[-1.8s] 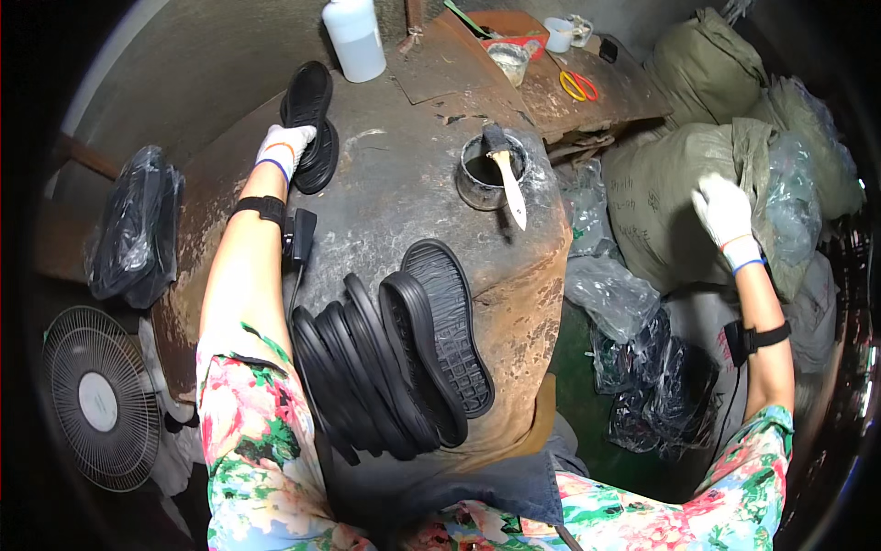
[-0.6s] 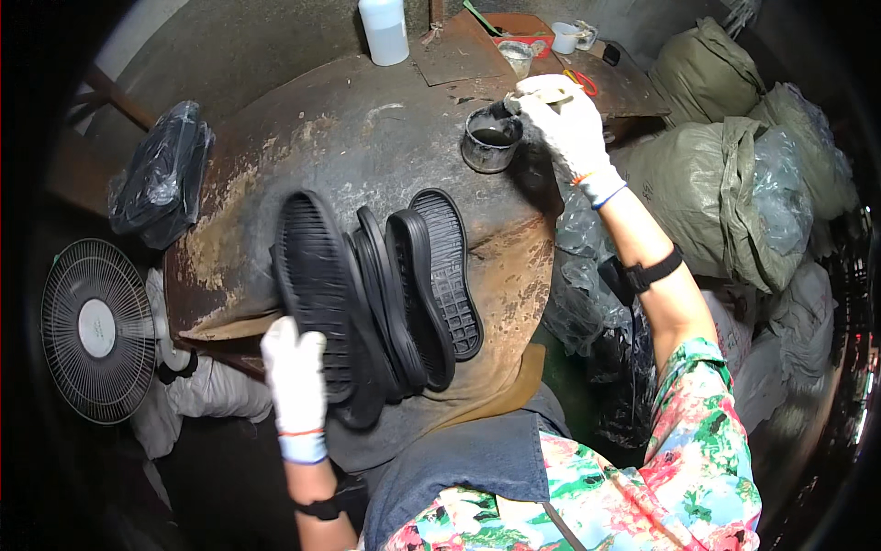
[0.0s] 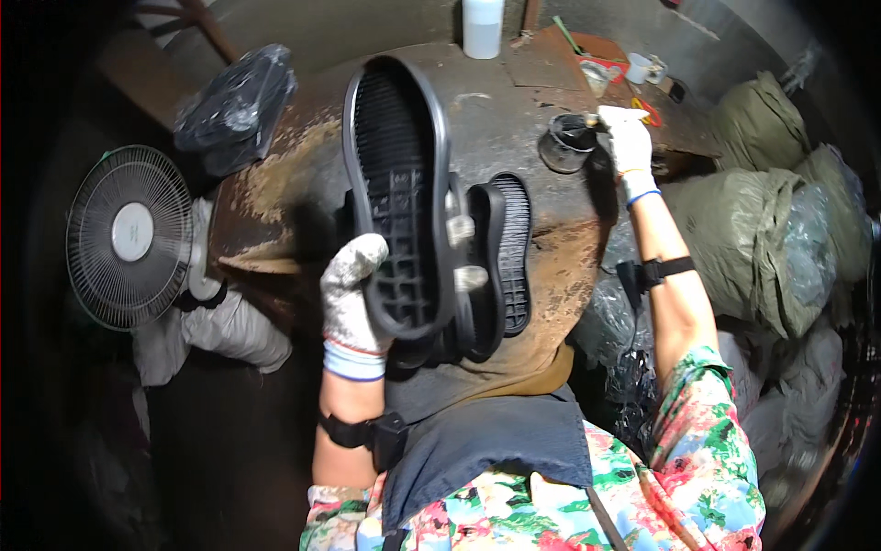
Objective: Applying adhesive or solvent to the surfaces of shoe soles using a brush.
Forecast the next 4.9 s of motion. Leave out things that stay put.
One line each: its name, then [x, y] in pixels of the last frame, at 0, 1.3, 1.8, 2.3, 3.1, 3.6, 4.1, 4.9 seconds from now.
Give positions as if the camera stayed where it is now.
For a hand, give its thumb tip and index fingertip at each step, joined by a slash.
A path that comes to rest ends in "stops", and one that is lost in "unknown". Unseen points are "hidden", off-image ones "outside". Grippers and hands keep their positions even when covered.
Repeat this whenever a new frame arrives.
wooden-handled brush: [603, 120] [493, 230] [528, 247] [536, 191] [513, 166] [487, 187] [435, 289] [539, 194]
black shoe sole: [401, 197] [459, 211] [465, 219] [476, 238] [481, 255] [473, 252] [442, 214] [447, 198]
left hand: [354, 241]/[407, 202] [422, 211]/[485, 211] [427, 215]/[445, 201] [433, 231]/[478, 243] [433, 233]/[503, 250] [424, 235]/[499, 245] [398, 222]/[456, 206] [450, 247]/[456, 224]
right hand: [603, 119]/[598, 112] [495, 239]/[492, 221] [516, 258]/[511, 240] [529, 191]/[529, 177] [516, 173]/[512, 160] [501, 200]/[496, 186] [461, 311]/[440, 294] [491, 242]/[486, 223]

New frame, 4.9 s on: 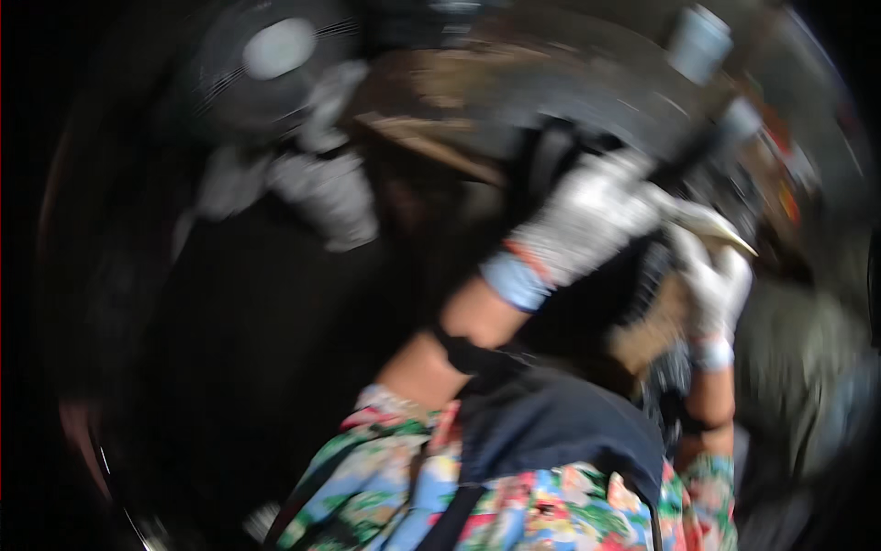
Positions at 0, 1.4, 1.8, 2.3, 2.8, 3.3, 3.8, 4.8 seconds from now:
wooden-handled brush: [692, 219] [774, 183] [770, 189] [755, 183] [784, 207] [737, 141] [656, 254] [740, 190]
black shoe sole: [662, 173] [662, 173] [614, 232] [666, 172] [709, 114] [734, 207] [681, 174] [722, 215]
left hand: [655, 215]/[668, 199] [500, 197]/[494, 189] [575, 205]/[622, 206] [552, 102]/[565, 86] [583, 104]/[670, 131] [622, 165]/[676, 201] [600, 142]/[648, 164] [607, 183]/[658, 229]
right hand: [682, 233]/[683, 214] [785, 199]/[789, 181] [775, 199]/[777, 186] [758, 189]/[756, 179] [780, 220]/[781, 213] [749, 148]/[744, 132] [659, 265]/[665, 241] [733, 193]/[738, 188]

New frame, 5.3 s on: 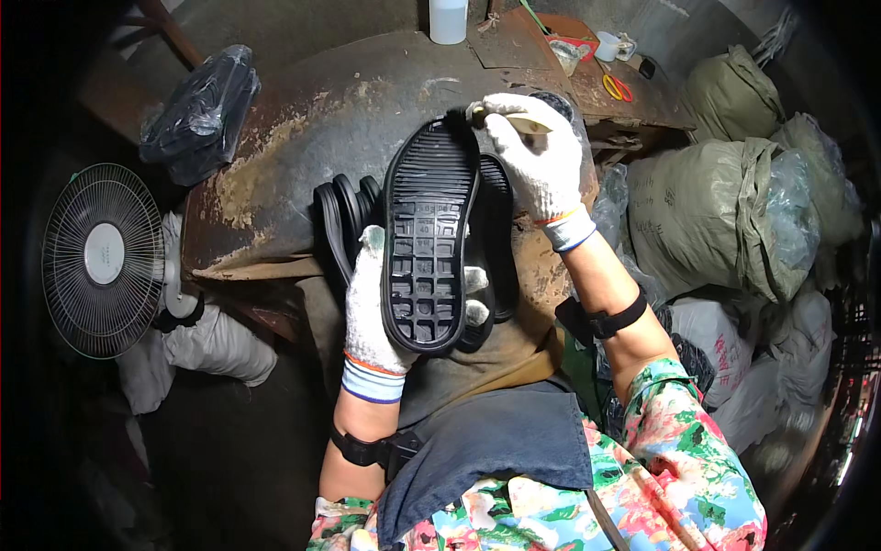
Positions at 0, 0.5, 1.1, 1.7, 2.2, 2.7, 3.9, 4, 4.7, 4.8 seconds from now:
wooden-handled brush: [490, 117] [437, 160] [423, 331] [524, 170] [498, 131] [490, 137] [575, 96] [573, 96] [515, 112] [495, 129]
black shoe sole: [429, 231] [431, 234] [357, 192] [454, 201] [230, 453] hidden hidden hidden hidden hidden
black shoe sole: [330, 237] [330, 237] [330, 237] [330, 237] [330, 237] [330, 237] [326, 213] [323, 209] [461, 233] [459, 241]
left hand: [365, 233]/[443, 217] [375, 235]/[447, 215] [287, 240]/[377, 201] [419, 254]/[424, 232] [217, 477]/[217, 443] [308, 310]/[301, 307] [292, 217]/[332, 195] [288, 208]/[340, 186] [396, 223]/[464, 228] [400, 222]/[476, 228]
right hand: [489, 120]/[486, 108] [446, 178]/[431, 164] [462, 342]/[440, 330] [509, 190]/[496, 171] [503, 137]/[491, 121] [517, 147]/[503, 125] [587, 97]/[579, 89] [593, 99]/[584, 91] [530, 108]/[518, 95] [515, 125]/[501, 114]

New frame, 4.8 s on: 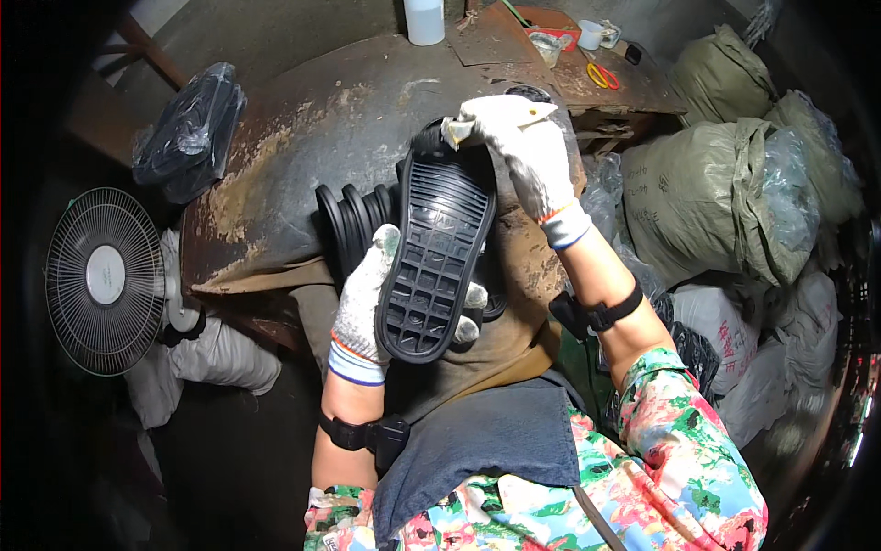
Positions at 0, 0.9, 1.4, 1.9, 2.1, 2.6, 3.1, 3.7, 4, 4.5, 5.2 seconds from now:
wooden-handled brush: [465, 129] [489, 174] [473, 133] [471, 135] [422, 141] [410, 205] [383, 330] [411, 254] [438, 173] [405, 159] [407, 123]
black shoe sole: [436, 242] [423, 217] [431, 246] [420, 251] [414, 248] [414, 245] [335, 217] [356, 211] [376, 254] [372, 307] hidden
left hand: [379, 228]/[454, 228] [387, 224]/[411, 203] [372, 239]/[443, 242] [365, 234]/[442, 230] [360, 234]/[434, 226] [358, 237]/[419, 218] [283, 232]/[376, 195] [338, 257]/[338, 224] [334, 270]/[381, 256] [333, 291]/[390, 309] [257, 374]/[243, 351]
right hand: [485, 123]/[471, 114] [489, 180]/[483, 167] [456, 142]/[450, 129] [456, 138]/[451, 128] [433, 147]/[426, 127] [423, 222]/[409, 208] [430, 344]/[400, 340] [390, 276]/[383, 258] [423, 178]/[422, 161] [413, 174]/[377, 172] [434, 132]/[398, 116]

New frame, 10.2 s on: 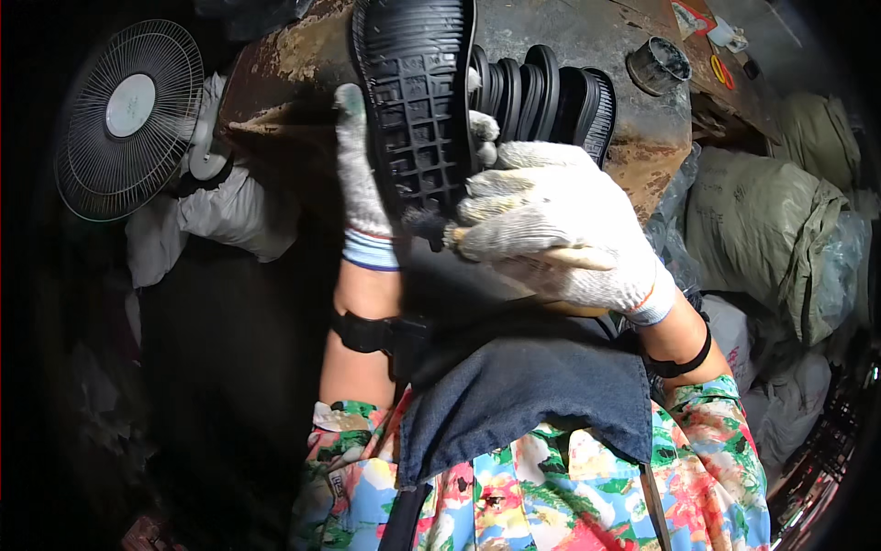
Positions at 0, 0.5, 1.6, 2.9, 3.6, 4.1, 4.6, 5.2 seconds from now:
wooden-handled brush: [475, 241] [488, 191] [543, 60] [673, 53] [701, 69] [654, 22] [588, 75] [615, 164]
black shoe sole: [416, 103] [461, 63] hidden hidden hidden hidden hidden hidden
black shoe sole: hidden hidden hidden [414, 183] [424, 107] [563, 96] [544, 123] [541, 93]
left hand: [336, 91]/[467, 80] [435, 131]/[446, 108] [318, 215]/[310, 192] [348, 153]/[372, 120] [395, 129]/[409, 107] [502, 73]/[593, 99] [480, 103]/[564, 124] [485, 77]/[519, 84]
right hand: [498, 254]/[479, 235] [459, 208]/[454, 184] [596, 79]/[591, 55] [684, 56]/[678, 44] [714, 71]/[711, 62] [672, 38]/[666, 20] [611, 76]/[594, 61] [597, 174]/[598, 156]

